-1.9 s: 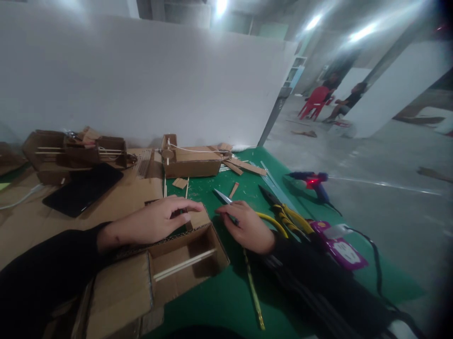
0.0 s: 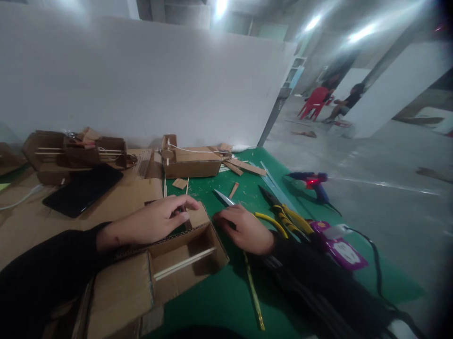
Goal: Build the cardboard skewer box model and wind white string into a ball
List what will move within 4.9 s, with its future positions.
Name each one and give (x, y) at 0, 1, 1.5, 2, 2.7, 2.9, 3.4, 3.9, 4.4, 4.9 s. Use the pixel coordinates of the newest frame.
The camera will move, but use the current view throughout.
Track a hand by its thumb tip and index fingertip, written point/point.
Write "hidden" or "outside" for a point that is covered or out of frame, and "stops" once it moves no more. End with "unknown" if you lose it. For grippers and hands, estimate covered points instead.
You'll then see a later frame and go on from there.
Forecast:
yellow-and-black long-nose pliers: (285, 211) (285, 211) (285, 211) (285, 211) (285, 211) (285, 211) (282, 205) (268, 191) (224, 210) (226, 212)
scissors with red and yellow handles: (246, 216) (246, 216) (246, 216) (244, 214) (247, 204) (244, 208) (246, 216) stops
left hand: (190, 212)/(200, 209) (182, 228)/(196, 225) (182, 228)/(196, 223) unknown
right hand: (221, 221)/(213, 223) (222, 221)/(213, 222) (222, 221)/(214, 223) (234, 211)/(237, 206) (239, 202)/(241, 201) (236, 207)/(240, 207) (266, 200)/(276, 198) (258, 192)/(253, 185) (226, 213)/(212, 206) (225, 219)/(217, 199)

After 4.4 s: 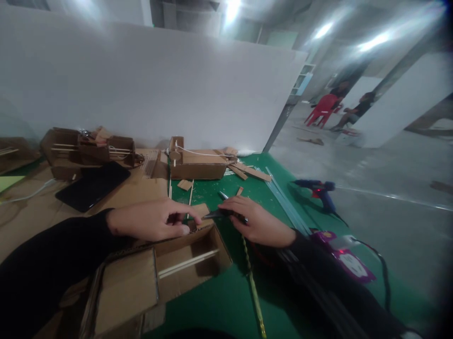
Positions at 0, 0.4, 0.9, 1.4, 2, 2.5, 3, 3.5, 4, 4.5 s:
yellow-and-black long-nose pliers: (232, 214) (233, 216) (230, 214) (222, 214) (214, 214) (210, 215) (211, 212) (210, 211) (204, 210) (204, 211)
left hand: (189, 230)/(200, 226) (188, 229)/(201, 226) (188, 225)/(198, 221) (188, 217)/(191, 219) (186, 208)/(196, 211) (194, 212)/(199, 209) (194, 213)/(200, 210) (194, 211)/(201, 209) (196, 216)/(199, 206) (196, 220)/(199, 207)
right hand: (231, 216)/(217, 209) (230, 223)/(222, 202) (238, 218)/(222, 202) (238, 212)/(214, 199) (228, 214)/(207, 198) (224, 214)/(203, 200) (242, 212)/(226, 190) (242, 210)/(227, 194) (234, 211)/(224, 195) (232, 214)/(221, 193)

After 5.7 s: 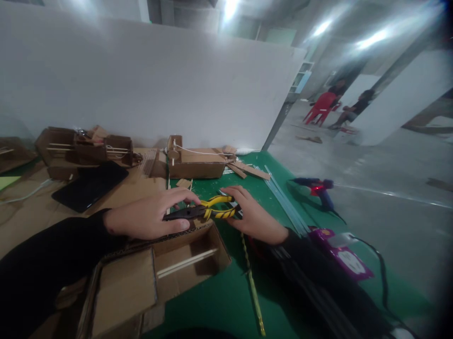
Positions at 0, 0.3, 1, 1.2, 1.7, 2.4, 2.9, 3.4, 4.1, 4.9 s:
left hand: (189, 222)/(202, 205) (190, 222)/(201, 207) (188, 221)/(200, 205) (187, 220)/(199, 205) (190, 216)/(199, 205) (182, 221)/(195, 208) (180, 220)/(193, 210) (184, 220)/(194, 207) (176, 183)/(185, 193) (189, 211)/(182, 216)
right hand: (228, 216)/(219, 190) (225, 217)/(218, 192) (223, 216)/(218, 193) (222, 217)/(216, 194) (221, 218)/(217, 192) (221, 219)/(218, 191) (221, 219)/(217, 194) (221, 220)/(216, 194) (234, 205)/(223, 191) (246, 190)/(234, 186)

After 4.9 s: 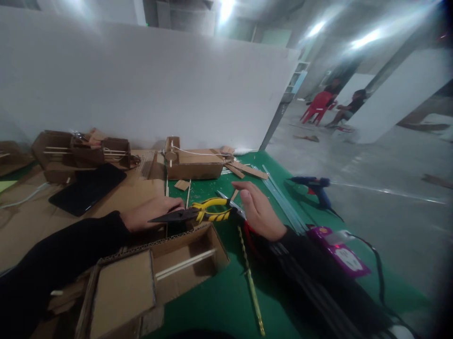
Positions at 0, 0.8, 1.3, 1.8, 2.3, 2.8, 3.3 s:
white string wound on a skewer: (244, 155) (244, 155) (244, 155) (244, 155) (244, 155) (233, 145) (252, 104)
left hand: (187, 212)/(181, 218) (183, 223)/(180, 220) (184, 222)/(182, 219) (183, 222)/(186, 214) (182, 225)/(186, 215) (184, 223)/(185, 214) (183, 221)/(186, 214)
right hand: (243, 190)/(231, 186) (246, 188)/(240, 188) (242, 190)/(237, 195) (239, 192)/(236, 197) (240, 158)/(242, 155) (233, 153)/(236, 148) (251, 117)/(255, 113)

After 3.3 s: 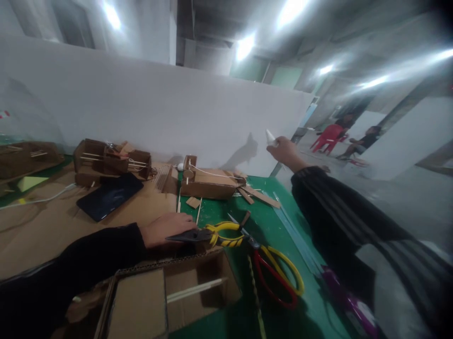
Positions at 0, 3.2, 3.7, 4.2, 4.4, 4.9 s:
white string wound on a skewer: (273, 141) (337, 270) (339, 263) hidden hidden (298, 157)
right hand: (267, 147)/(271, 144) (281, 228)/(280, 268) (285, 221)/(276, 233) (274, 217)/(267, 206) (266, 201)/(260, 188) (245, 197)/(242, 186)

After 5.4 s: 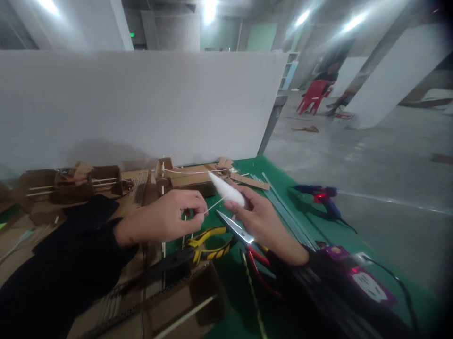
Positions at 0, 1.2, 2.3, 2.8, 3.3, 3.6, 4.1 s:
white string wound on a skewer: (228, 191) (228, 209) (177, 205) (167, 208) (123, 226) (122, 232) hidden
left hand: (205, 214)/(202, 223) (172, 216)/(178, 204) (173, 220)/(173, 190) (167, 214)/(162, 203) (128, 231)/(137, 214) (129, 233)/(136, 225) unknown
right hand: (224, 201)/(226, 191) (227, 221)/(231, 202) (195, 214)/(194, 198) (187, 224)/(188, 199) (248, 217)/(244, 213) (245, 225)/(240, 225) (242, 229)/(236, 230)

